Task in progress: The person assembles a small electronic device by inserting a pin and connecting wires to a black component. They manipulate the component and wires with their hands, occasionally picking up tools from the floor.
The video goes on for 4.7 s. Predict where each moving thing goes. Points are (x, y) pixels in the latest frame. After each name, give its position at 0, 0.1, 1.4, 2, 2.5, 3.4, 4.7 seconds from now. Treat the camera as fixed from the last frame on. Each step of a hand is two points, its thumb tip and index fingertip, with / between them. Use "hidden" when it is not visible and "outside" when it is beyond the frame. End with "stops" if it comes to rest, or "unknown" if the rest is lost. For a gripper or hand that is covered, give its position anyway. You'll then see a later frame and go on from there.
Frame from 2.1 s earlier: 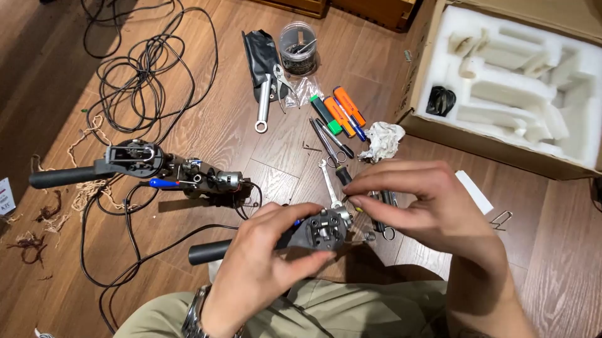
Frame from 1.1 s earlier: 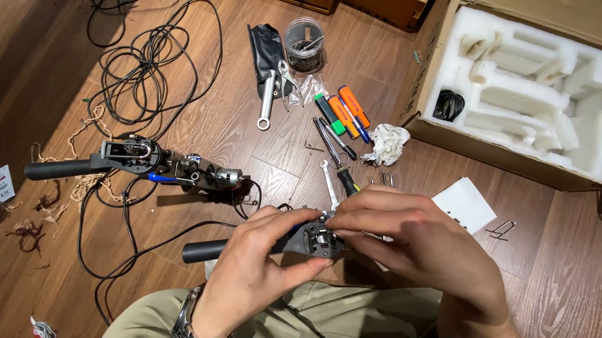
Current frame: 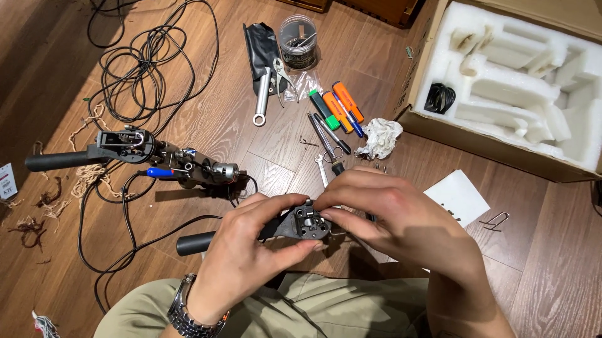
right hand: (323, 220)/(315, 208) (323, 218)/(316, 207) (327, 218)/(317, 199) (326, 220)/(315, 208) (331, 213)/(319, 201) (333, 222)/(318, 203) (339, 228)/(321, 209)

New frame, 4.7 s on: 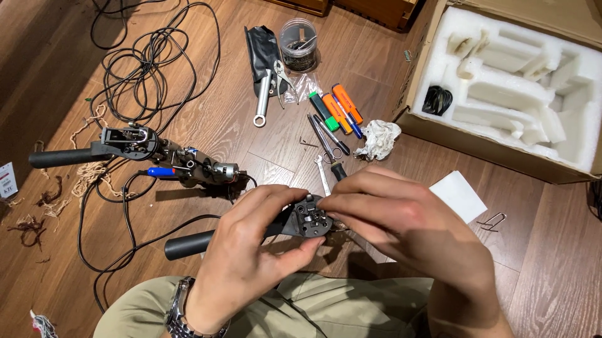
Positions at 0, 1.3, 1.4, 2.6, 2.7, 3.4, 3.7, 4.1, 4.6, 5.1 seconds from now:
tufting gun with black handle and blue label: (292, 224) (292, 223) (293, 222) (299, 220) (299, 220) (297, 226) (299, 227) (301, 229) (304, 232) (306, 235)
left hand: (320, 238)/(305, 193) (321, 238)/(307, 196) (320, 237)/(307, 195) (321, 232)/(308, 189) (322, 233)/(308, 188) (325, 241)/(310, 197) (323, 243)/(308, 196) (324, 240)/(311, 193) (328, 242)/(307, 185) (330, 249)/(314, 198)
right hand: (337, 222)/(320, 204) (337, 226)/(316, 206) (336, 225)/(315, 206) (336, 235)/(327, 201) (336, 237)/(327, 201) (334, 239)/(322, 206) (334, 242)/(319, 206) (330, 237)/(330, 210) (332, 238)/(332, 208) (335, 245)/(331, 214)

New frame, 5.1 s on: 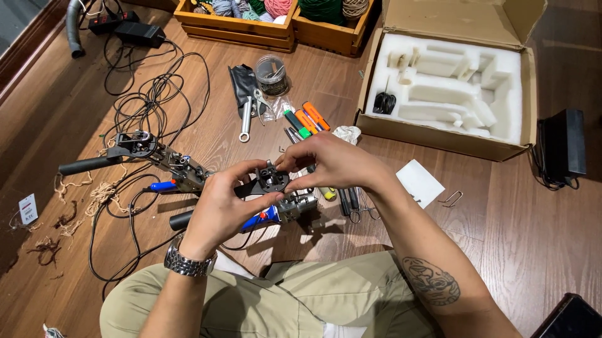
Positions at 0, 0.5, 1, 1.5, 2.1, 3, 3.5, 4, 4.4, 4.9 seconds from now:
small L-shaped hex key: (282, 150) (282, 150) (282, 150) (282, 150) (281, 138) (271, 148) (267, 159) (265, 164) (260, 164) (254, 164)
right hand: (285, 193)/(282, 173) (285, 195)/(281, 175) (285, 195)/(278, 173) (299, 140)/(299, 136) (281, 144)/(276, 135) (280, 162)/(269, 144) (277, 167)/(271, 156) (279, 173)/(260, 159) (279, 181)/(253, 156) (262, 171)/(258, 161)

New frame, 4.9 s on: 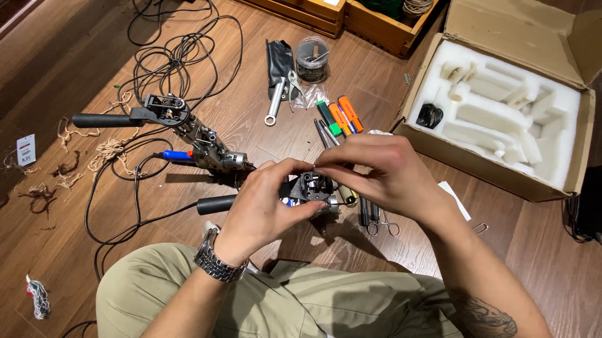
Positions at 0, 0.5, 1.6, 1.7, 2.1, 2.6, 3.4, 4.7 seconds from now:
small L-shaped hex key: (314, 169) (320, 166) (324, 166) (324, 166) (325, 168) (330, 170) (325, 169) (320, 169)
right hand: (320, 178)/(318, 165) (328, 169)/(319, 160) (330, 173)/(316, 157) (337, 173)/(317, 156) (329, 172)/(318, 160) (332, 178)/(316, 165) (329, 169)/(328, 163) (323, 163)/(311, 159)

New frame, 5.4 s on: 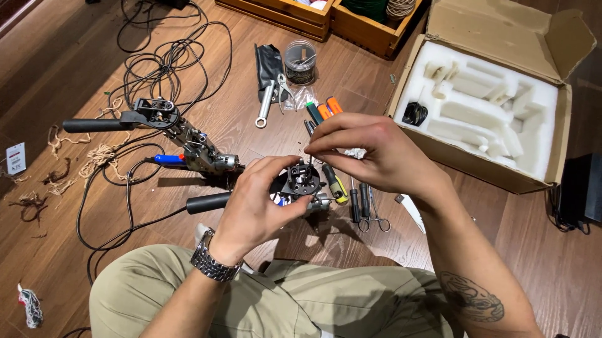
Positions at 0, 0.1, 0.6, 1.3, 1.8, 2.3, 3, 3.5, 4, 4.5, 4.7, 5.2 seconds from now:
right hand: (318, 154)/(304, 152) (319, 154)/(305, 152) (323, 167)/(307, 167) (313, 155)/(304, 151) (316, 159)/(305, 154) (316, 166)/(313, 165) (311, 157)/(299, 151) (315, 159)/(301, 153) (314, 160)/(306, 157) (313, 159)/(306, 158) (326, 158)/(303, 156) (308, 164)/(307, 163)

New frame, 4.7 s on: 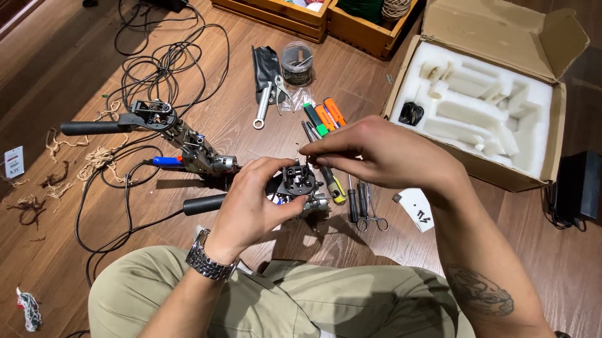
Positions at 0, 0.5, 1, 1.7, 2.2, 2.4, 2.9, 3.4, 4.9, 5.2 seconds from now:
right hand: (321, 158)/(298, 155) (303, 163)/(302, 163) (311, 156)/(294, 148) (313, 160)/(303, 160) (308, 166)/(296, 168) (319, 160)/(300, 164) (315, 164)/(298, 160) (302, 172)/(301, 161) (306, 174)/(302, 162) (297, 159)/(302, 156)

